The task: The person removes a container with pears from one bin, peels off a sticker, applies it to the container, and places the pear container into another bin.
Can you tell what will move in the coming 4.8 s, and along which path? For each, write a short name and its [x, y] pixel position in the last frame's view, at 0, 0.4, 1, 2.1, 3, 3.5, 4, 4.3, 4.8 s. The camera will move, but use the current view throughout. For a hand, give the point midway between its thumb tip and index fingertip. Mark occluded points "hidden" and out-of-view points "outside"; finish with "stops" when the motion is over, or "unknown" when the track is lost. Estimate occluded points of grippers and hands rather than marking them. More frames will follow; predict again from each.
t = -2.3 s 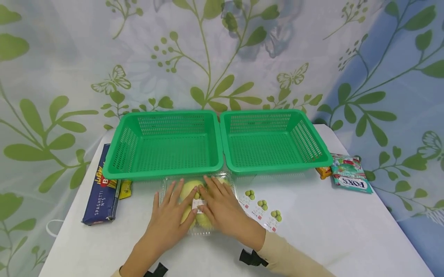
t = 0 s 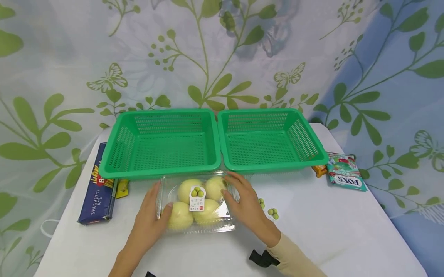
clear plastic container of pears: [196, 204] [197, 204] [197, 206] [196, 208] [196, 208] [198, 208] [199, 207] [200, 207] [203, 210]
left hand: [168, 192] [158, 193] [158, 200] [157, 204] [157, 204] [156, 202] [158, 202] [158, 203] [158, 206]
right hand: [226, 185] [235, 181] [236, 185] [236, 192] [237, 191] [239, 190] [242, 190] [243, 191] [248, 192]

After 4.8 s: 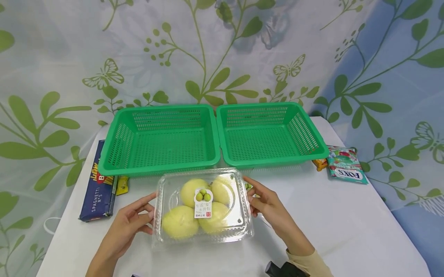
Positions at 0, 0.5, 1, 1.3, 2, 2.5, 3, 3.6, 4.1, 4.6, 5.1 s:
clear plastic container of pears: [203, 206] [202, 205] [205, 202] [208, 197] [218, 190] [228, 185] [234, 174] [236, 168] [240, 164] [241, 159] [245, 155]
left hand: [158, 204] [153, 202] [156, 199] [159, 194] [169, 188] [182, 183] [188, 174] [192, 166] [195, 163] [196, 157] [201, 151]
right hand: [247, 188] [249, 184] [253, 181] [257, 176] [265, 168] [274, 163] [278, 153] [279, 147] [281, 143] [283, 140] [287, 137]

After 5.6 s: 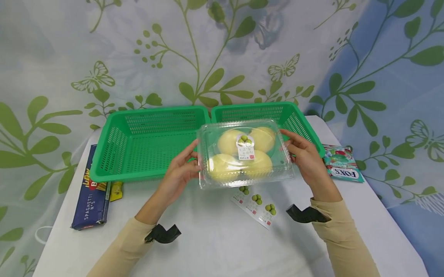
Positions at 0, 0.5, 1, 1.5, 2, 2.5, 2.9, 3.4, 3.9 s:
clear plastic container of pears: [245, 154] [249, 146] [253, 142] [256, 137] [259, 132] [263, 130] [264, 130] [264, 132] [265, 134]
left hand: [201, 152] [209, 143] [214, 138] [218, 132] [222, 126] [225, 125] [228, 125] [231, 126] [234, 131]
right hand: [287, 135] [290, 127] [293, 124] [294, 119] [297, 114] [299, 113] [299, 114] stops

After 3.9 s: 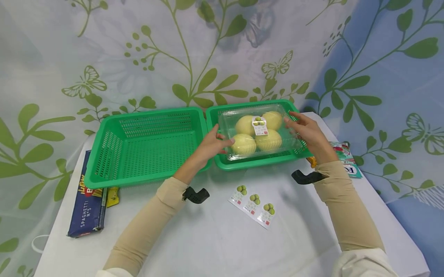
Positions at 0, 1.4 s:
left hand: [228, 131] [237, 137]
right hand: [291, 113] [284, 126]

